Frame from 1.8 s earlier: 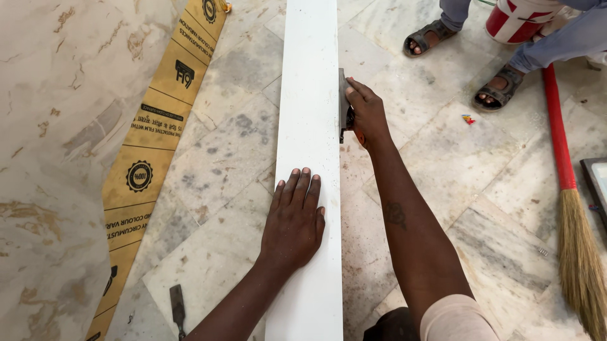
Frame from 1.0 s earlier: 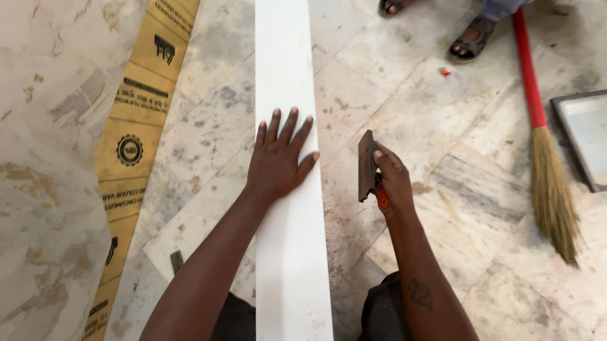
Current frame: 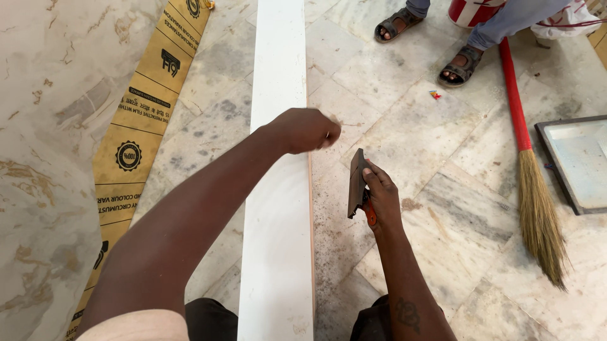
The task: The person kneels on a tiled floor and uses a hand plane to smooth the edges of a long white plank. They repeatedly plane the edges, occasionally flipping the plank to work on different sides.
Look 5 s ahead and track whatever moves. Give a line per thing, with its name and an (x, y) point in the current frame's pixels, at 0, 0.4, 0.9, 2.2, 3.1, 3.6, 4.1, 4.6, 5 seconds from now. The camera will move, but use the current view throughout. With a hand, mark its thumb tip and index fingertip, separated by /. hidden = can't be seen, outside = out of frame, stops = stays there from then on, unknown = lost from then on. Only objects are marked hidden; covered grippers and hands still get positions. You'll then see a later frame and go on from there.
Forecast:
metal hand plane with red knob: (359, 186) (364, 186) (373, 242) (356, 186) (353, 167) (349, 196) (316, 295) (322, 125) (318, 261)
long white plank: (280, 166) (286, 140) (283, 136) (296, 79) (286, 78) (282, 105) (285, 146) (282, 125) (287, 134)
left hand: (325, 137)/(320, 143) (288, 119)/(242, 107) (281, 142)/(261, 158) (306, 170)/(290, 136) (309, 170)/(281, 133) (302, 187)/(292, 139) (299, 127)/(297, 104) (293, 116)/(286, 91) (296, 119)/(289, 93)
right hand: (366, 169)/(364, 161) (369, 169)/(366, 162) (389, 230)/(389, 218) (366, 175)/(365, 171) (365, 150)/(359, 152) (357, 184)/(358, 175) (320, 292)/(324, 253) (324, 114)/(328, 108) (319, 250)/(326, 232)

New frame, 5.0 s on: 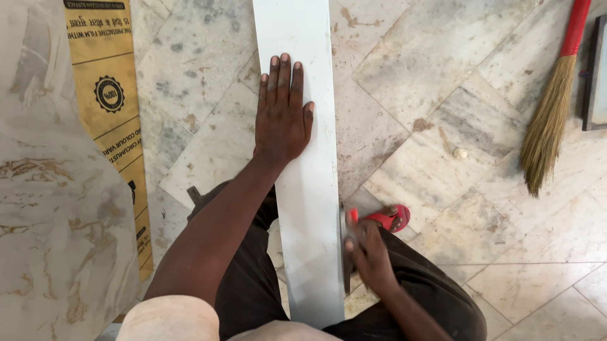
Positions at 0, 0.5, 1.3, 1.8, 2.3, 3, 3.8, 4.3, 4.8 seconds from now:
metal hand plane with red knob: (347, 246) (338, 82) (339, 30) (352, 206) (343, 13) (342, 75) (347, 210) (343, 118) (352, 163)
long white plank: (303, 128) (300, 125) (304, 120) (306, 122) (309, 103) (302, 102) (307, 119) (313, 128) (316, 105)
left hand: (309, 102)/(296, 64) (309, 115)/(295, 78) (315, 117)/(300, 81) (316, 112)/(302, 74) (320, 113)/(308, 76) (313, 108)/(302, 70) (316, 95)/(305, 56) (321, 101)/(311, 65) (325, 99)/(310, 66)
right hand: (347, 238)/(349, 217) (343, 73)/(343, 49) (342, 8)/outside (355, 201)/(353, 182) outside (344, 59)/(342, 37) (349, 206)/(352, 184) (345, 108)/(347, 81) (347, 160)/(348, 133)

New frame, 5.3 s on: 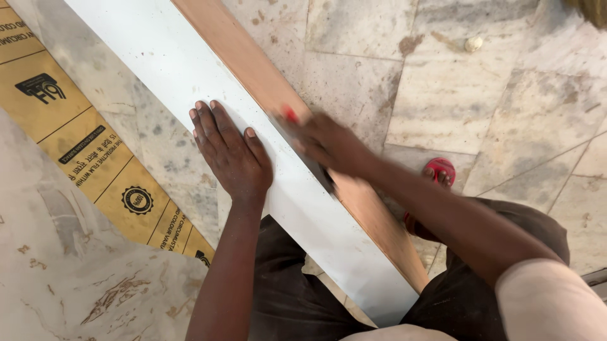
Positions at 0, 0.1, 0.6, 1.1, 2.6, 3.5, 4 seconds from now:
metal hand plane with red knob: (305, 152) (348, 207) (244, 66) (362, 237) (279, 127) (267, 118) (313, 172)
long white plank: (242, 137) (242, 136) (239, 123) (243, 141) (258, 149) (255, 154) (214, 96)
left hand: (246, 127)/(212, 104) (246, 126)/(212, 102) (250, 125)/(217, 101) (242, 126)/(210, 102) (237, 122)/(206, 98) (233, 123)/(201, 99) (160, 7)/outside
right hand: (301, 148)/(283, 122) (340, 206)/(324, 179) (231, 54)/(211, 23) (355, 234)/(341, 205) (277, 125)/(262, 100) (262, 109)/(246, 83) (311, 166)/(298, 140)

